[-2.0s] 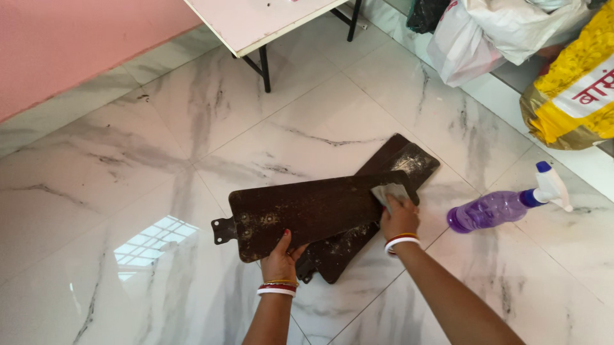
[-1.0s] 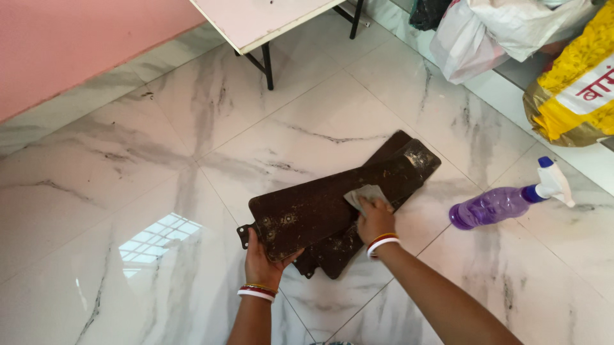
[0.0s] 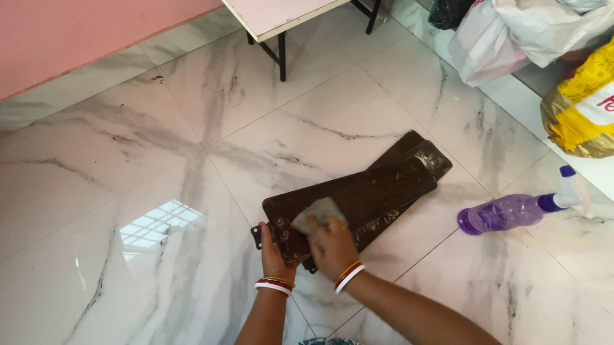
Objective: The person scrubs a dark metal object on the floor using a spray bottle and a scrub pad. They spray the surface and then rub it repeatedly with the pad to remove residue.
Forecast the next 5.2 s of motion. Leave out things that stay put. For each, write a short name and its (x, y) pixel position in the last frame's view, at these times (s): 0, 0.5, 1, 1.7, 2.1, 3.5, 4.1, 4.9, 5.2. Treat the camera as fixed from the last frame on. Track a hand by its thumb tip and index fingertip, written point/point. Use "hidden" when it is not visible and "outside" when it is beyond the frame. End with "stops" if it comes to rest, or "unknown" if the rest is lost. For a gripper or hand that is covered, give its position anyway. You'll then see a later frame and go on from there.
dark brown fan blade: (343, 203) (343, 202) (346, 200) (352, 197) (359, 200) (353, 198) (349, 195) (355, 192) (350, 195)
grey scrub pad: (319, 216) (303, 221) (301, 216) (277, 226) (286, 208) (293, 206) (291, 215) (291, 185) (346, 174)
left hand: (260, 225)/(288, 218) (254, 221)/(287, 214) (245, 221)/(273, 205) (259, 228)/(275, 210) (273, 225)/(296, 209) (259, 215)/(279, 197) (253, 215)/(273, 196) (291, 221)/(285, 204) (292, 222)/(284, 204)
right hand: (314, 241)/(309, 218) (310, 240)/(301, 222) (296, 239)/(289, 218) (285, 242)/(274, 234) (282, 226)/(278, 214) (286, 230)/(281, 213) (291, 241)/(281, 226) (294, 210)/(277, 193) (342, 192)/(332, 171)

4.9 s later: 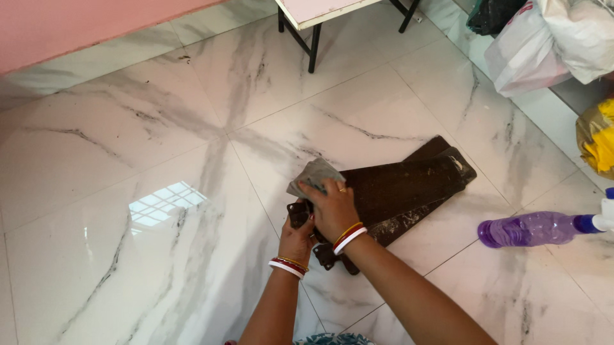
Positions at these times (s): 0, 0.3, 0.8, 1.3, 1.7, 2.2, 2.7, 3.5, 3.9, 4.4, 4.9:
dark brown fan blade: (381, 192) (376, 194) (374, 194) (374, 195) (368, 196) (367, 194) (355, 190) (340, 195) (328, 198) (329, 199) (333, 199)
grey scrub pad: (316, 178) (371, 172) (338, 204) (323, 222) (399, 200) (363, 196) (335, 207) (348, 204) (386, 198) (331, 214) (401, 197)
left hand: (313, 215)/(306, 197) (314, 216)/(306, 197) (305, 213)/(303, 197) (302, 211)/(302, 198) (299, 212)/(301, 208) (299, 212)/(303, 209) (308, 214)/(309, 207) (312, 215)/(312, 212) (300, 218)/(301, 216) (299, 218)/(298, 216) (282, 212)/(291, 208)
right hand: (317, 204)/(301, 185) (365, 190)/(357, 169) (343, 228)/(326, 209) (320, 247)/(311, 225) (394, 217)/(390, 196) (366, 216)/(353, 197) (329, 230)/(323, 208) (343, 227)/(335, 206) (384, 214)/(377, 197) (330, 238)/(319, 218) (391, 210)/(389, 194)

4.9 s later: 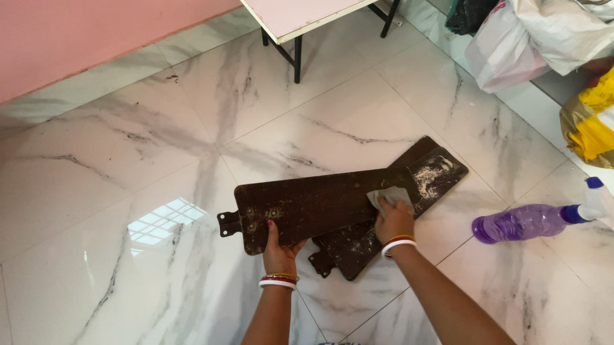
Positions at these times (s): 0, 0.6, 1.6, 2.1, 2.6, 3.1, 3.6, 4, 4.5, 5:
dark brown fan blade: (321, 205) (328, 203) (330, 207) (332, 206) (308, 212) (285, 216) (290, 218) (295, 220) (277, 215) (274, 210)
grey scrub pad: (390, 199) (293, 196) (336, 186) (302, 215) (352, 203) (370, 205) (317, 211) (393, 188) (373, 172) (343, 194)
left hand: (271, 222)/(281, 217) (294, 229)/(290, 217) (295, 231)/(292, 222) (285, 225)/(289, 217) (298, 225)/(299, 220) (299, 226)/(300, 224) (302, 229)/(302, 225) (307, 233)/(310, 232) (288, 227)/(291, 222) (282, 222)/(283, 218)
right hand: (381, 213)/(378, 197) (297, 228)/(280, 206) (342, 205)/(326, 184) (306, 241)/(291, 220) (353, 224)/(345, 202) (373, 222)/(364, 201) (320, 235)/(309, 213) (390, 200)/(391, 184) (376, 192)/(367, 170) (345, 213)/(342, 195)

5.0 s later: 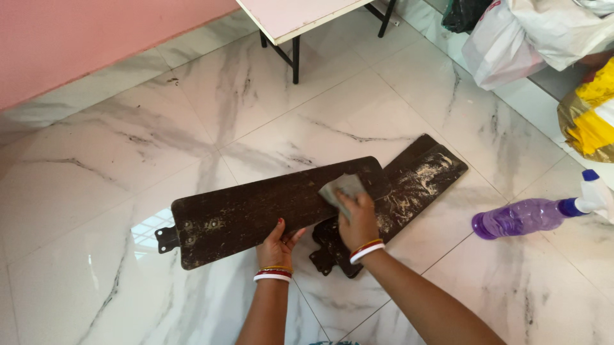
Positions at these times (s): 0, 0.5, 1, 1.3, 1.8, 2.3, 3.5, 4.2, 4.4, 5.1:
dark brown fan blade: (274, 208) (293, 203) (323, 211) (327, 197) (390, 177) (370, 185) (370, 195) stops
grey scrub pad: (342, 191) (384, 176) (351, 197) (354, 191) (391, 197) (392, 203) (319, 216) (334, 212) (350, 197) (338, 177)
left hand: (282, 220)/(283, 216) (305, 217)/(303, 212) (323, 229)/(324, 220) (310, 212)/(305, 201) (270, 215)/(298, 203) (281, 216)/(285, 213) (291, 214)/(309, 211) (289, 214)/(308, 212) (292, 216)/(311, 215) (311, 224)/(310, 212)
right hand: (344, 210)/(341, 192) (378, 190)/(384, 163) (340, 205)/(348, 179) (351, 197)/(353, 180) (389, 191)/(395, 180) (393, 202)/(401, 172) (312, 244)/(306, 221) (334, 242)/(324, 220) (359, 221)/(344, 199) (350, 192)/(332, 173)

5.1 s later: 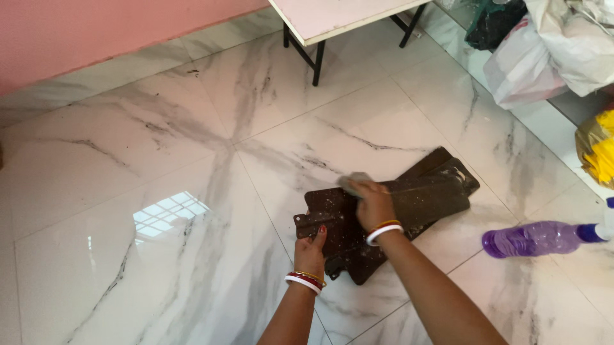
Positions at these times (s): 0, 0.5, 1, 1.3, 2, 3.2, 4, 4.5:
grey scrub pad: (355, 183) (329, 195) (336, 223) (361, 210) (335, 201) (340, 196) (343, 211) (311, 216)
left hand: (324, 228)/(323, 216) (321, 226)/(314, 212) (317, 221)/(321, 217) (298, 216)/(308, 206) (291, 219)/(313, 203) (286, 218)/(304, 200) (284, 213)/(301, 197) (282, 215)/(301, 199)
right hand: (365, 199)/(349, 179) (342, 217)/(325, 199) (333, 247)/(328, 225) (358, 228)/(354, 210) (339, 221)/(329, 204) (347, 217)/(328, 203) (341, 224)/(349, 209) (319, 233)/(313, 212)

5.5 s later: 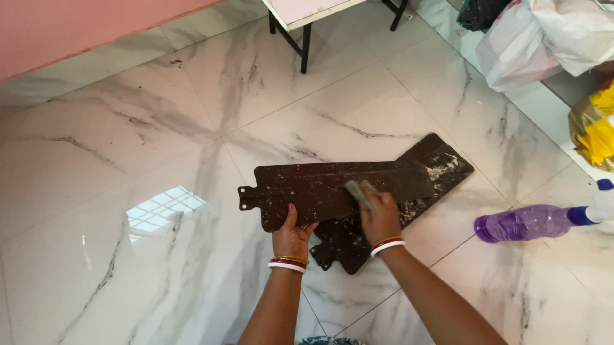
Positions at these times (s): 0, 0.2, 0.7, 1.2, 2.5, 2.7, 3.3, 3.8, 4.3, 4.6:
dark brown fan blade: (341, 191) (342, 189) (341, 193) (340, 195) (306, 202) (307, 203) (309, 202) (309, 202) (315, 203) (315, 203)
grey scrub pad: (359, 192) (355, 192) (378, 189) (314, 194) (326, 199) (311, 205) (310, 207) (346, 193) (357, 186) (293, 186)
left hand: (291, 204)/(290, 196) (296, 208)/(293, 201) (296, 211)/(293, 203) (296, 216)/(291, 207) (299, 214)/(294, 208) (298, 215)/(293, 208) (301, 214)/(297, 206) (304, 216)/(297, 210) (310, 220)/(304, 210) (306, 219)/(296, 205)
right hand: (363, 203)/(364, 184) (357, 208)/(359, 184) (377, 202)/(382, 181) (324, 211)/(315, 188) (330, 219)/(328, 192) (321, 224)/(316, 199) (316, 232)/(306, 206) (342, 211)/(345, 187) (358, 203)/(354, 177) (305, 215)/(285, 190)

